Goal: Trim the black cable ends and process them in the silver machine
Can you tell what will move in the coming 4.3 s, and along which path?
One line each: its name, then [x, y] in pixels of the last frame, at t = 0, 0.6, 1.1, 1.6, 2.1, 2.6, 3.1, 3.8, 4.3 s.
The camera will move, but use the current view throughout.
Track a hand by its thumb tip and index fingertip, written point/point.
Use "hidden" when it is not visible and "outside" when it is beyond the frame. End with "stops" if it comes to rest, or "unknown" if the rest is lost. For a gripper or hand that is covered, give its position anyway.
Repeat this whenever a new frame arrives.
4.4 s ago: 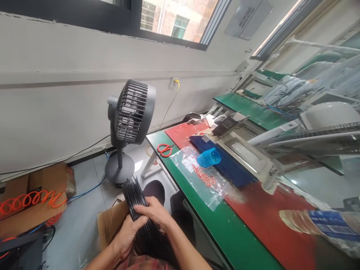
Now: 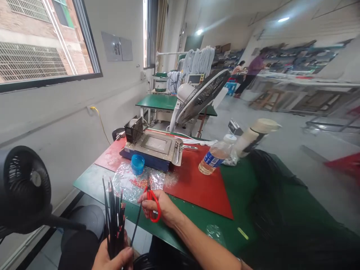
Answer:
bundle of black cables: [115, 231] [125, 211] [127, 211] [116, 205] [117, 201] [121, 199] [122, 207] [125, 209] hidden
red-handled scissors: [151, 202] [151, 211] [155, 207] [148, 215] [149, 213] [149, 211] [153, 200] [150, 208] [151, 209]
left hand: [133, 244]/[128, 242] [141, 220]/[140, 217] [143, 212]/[139, 225] [129, 200]/[128, 209] [133, 199]/[131, 205] [136, 196]/[135, 204] [137, 207]/[136, 210] [141, 213]/[140, 214] unknown
right hand: [141, 205]/[139, 204] [141, 218]/[140, 218] [143, 208]/[146, 212] [138, 223]/[146, 219] [139, 216]/[155, 216] [142, 212]/[157, 214] [144, 196]/[146, 210] [141, 210]/[145, 217] [142, 205]/[145, 215]

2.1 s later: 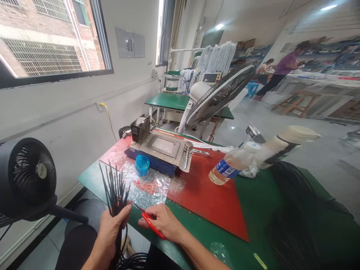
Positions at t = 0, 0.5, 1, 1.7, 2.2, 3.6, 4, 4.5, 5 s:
bundle of black cables: [116, 203] [120, 201] [121, 209] [124, 212] hidden [122, 217] stops
red-handled scissors: [148, 221] [150, 218] [155, 206] [151, 216] stops
left hand: [133, 203]/[131, 208] [136, 200]/[135, 208] [136, 212]/[136, 215] [140, 219]/[139, 220] unknown
right hand: [138, 223]/[156, 224] [141, 218]/[157, 222] [145, 201]/[146, 216] [141, 217]/[144, 224] [142, 211]/[145, 222] [139, 212]/[141, 226] [140, 212]/[142, 226] [141, 209]/[143, 224] [139, 216]/[142, 226]

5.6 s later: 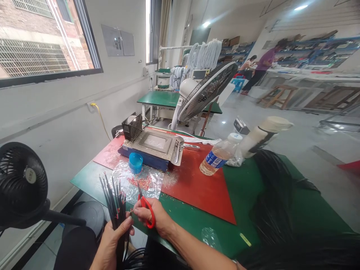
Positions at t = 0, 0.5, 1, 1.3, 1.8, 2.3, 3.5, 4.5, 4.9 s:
bundle of black cables: [118, 214] [117, 214] [114, 215] [111, 217] [96, 209] [107, 187] [110, 184] stops
red-handled scissors: [145, 207] [145, 206] [141, 217] [126, 240] [144, 202] [144, 159] [165, 132] [161, 134] [161, 134]
single black cable: hidden hidden hidden hidden [139, 229] [131, 199] [149, 180] [148, 178] [147, 177]
left hand: [132, 216]/[132, 215] [132, 216]/[131, 216] [127, 214]/[127, 211] [128, 215]/[128, 216] [110, 206]/[113, 210] [115, 183]/[115, 195] [118, 185]/[118, 193] [117, 185]/[120, 188] [117, 185]/[120, 190]
right hand: [133, 210]/[135, 213] [134, 206]/[136, 212] [130, 218]/[135, 218] [126, 237]/[124, 235] [134, 195]/[133, 193] [139, 157]/[141, 159] [160, 132]/[162, 134] [158, 135]/[161, 137] [158, 135]/[160, 136]

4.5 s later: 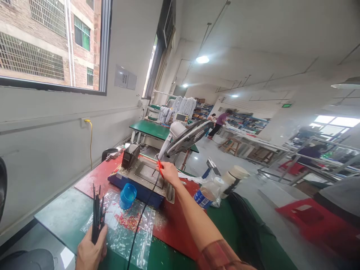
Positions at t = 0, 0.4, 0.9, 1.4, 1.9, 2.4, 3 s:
red-handled scissors: [160, 167] [160, 166] [159, 167] [159, 167] [159, 166] [161, 168] [165, 172]
left hand: [109, 224]/[107, 228] [108, 224]/[107, 230] [108, 224]/[106, 231] [107, 224]/[106, 233] [108, 224]/[106, 233] [107, 224]/[105, 235] [107, 225]/[106, 232]

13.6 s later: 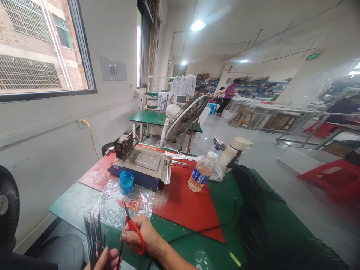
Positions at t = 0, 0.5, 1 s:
right hand: [121, 237]/[125, 240] [123, 250]/[118, 250] [121, 242]/[120, 244]

